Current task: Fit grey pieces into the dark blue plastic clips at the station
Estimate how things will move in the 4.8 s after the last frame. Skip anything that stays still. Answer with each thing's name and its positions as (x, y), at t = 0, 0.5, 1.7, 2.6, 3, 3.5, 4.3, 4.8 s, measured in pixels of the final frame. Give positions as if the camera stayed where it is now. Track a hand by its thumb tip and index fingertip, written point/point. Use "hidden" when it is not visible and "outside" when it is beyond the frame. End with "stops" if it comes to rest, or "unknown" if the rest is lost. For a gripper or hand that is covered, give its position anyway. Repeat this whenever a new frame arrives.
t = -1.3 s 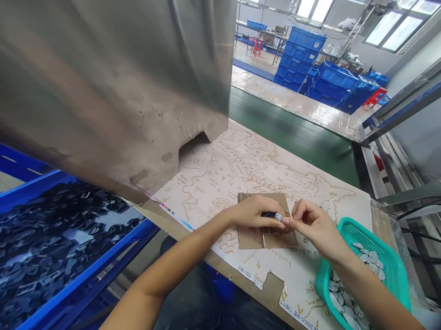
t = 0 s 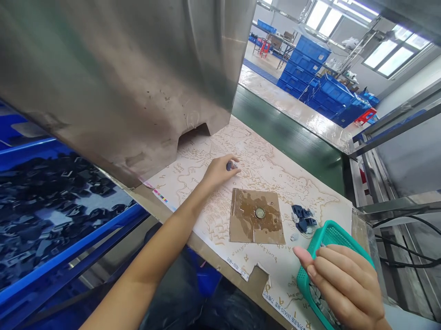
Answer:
dark blue plastic clip: (229, 166) (228, 163) (235, 171) (236, 175) (236, 178) (236, 172) (221, 189) (227, 193)
small grey piece: (234, 165) hidden (240, 169) (243, 175) stops
small grey piece: hidden hidden hidden hidden hidden hidden (279, 207) (267, 212)
left hand: (239, 170)/(239, 165) (239, 165)/(238, 163) (252, 171)/(244, 175) (238, 154)/(245, 158) (207, 137)/(257, 158) (242, 149)/(250, 164) (224, 188)/(224, 176) (233, 190)/(228, 180)
right hand: (298, 248)/(310, 281) (323, 235)/(327, 236) (329, 276)/(324, 264) (334, 281)/(325, 268) unknown

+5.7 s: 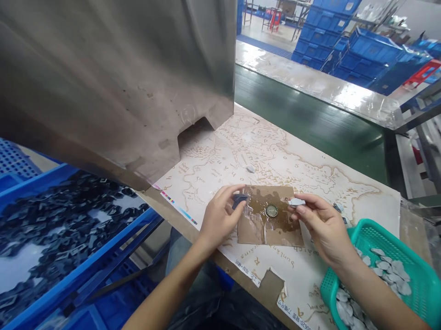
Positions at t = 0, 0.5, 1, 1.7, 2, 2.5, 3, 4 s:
dark blue plastic clip: (239, 199) (242, 203) (242, 219) (250, 212) (254, 214) (261, 235) (267, 243) (249, 216)
small grey piece: (296, 202) (287, 216) (281, 220) (287, 221) (281, 230) (287, 235) (287, 238) (264, 215)
left hand: (243, 203)/(245, 188) (246, 201)/(240, 197) (232, 181)/(245, 214) (253, 213)/(250, 205) (254, 214)/(249, 201) (263, 235)/(249, 237) (272, 244)/(259, 249) (254, 218)/(241, 210)
right hand: (296, 206)/(294, 196) (286, 222)/(286, 212) (281, 225)/(277, 215) (285, 224)/(285, 215) (279, 234)/(277, 225) (291, 226)/(290, 244) (290, 231)/(289, 243) (325, 215)/(301, 285)

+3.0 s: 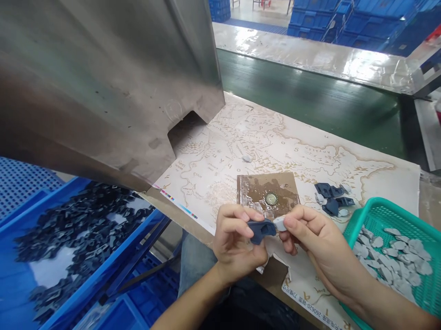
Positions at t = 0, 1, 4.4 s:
dark blue plastic clip: (261, 230) (243, 204) hidden
small grey piece: (280, 224) (259, 202) hidden
left hand: (266, 231)/(252, 237) (246, 206)/(236, 199) (83, 234)/(82, 231)
right hand: (281, 215)/(285, 229) (321, 196)/(297, 271) (13, 208)/(26, 182)

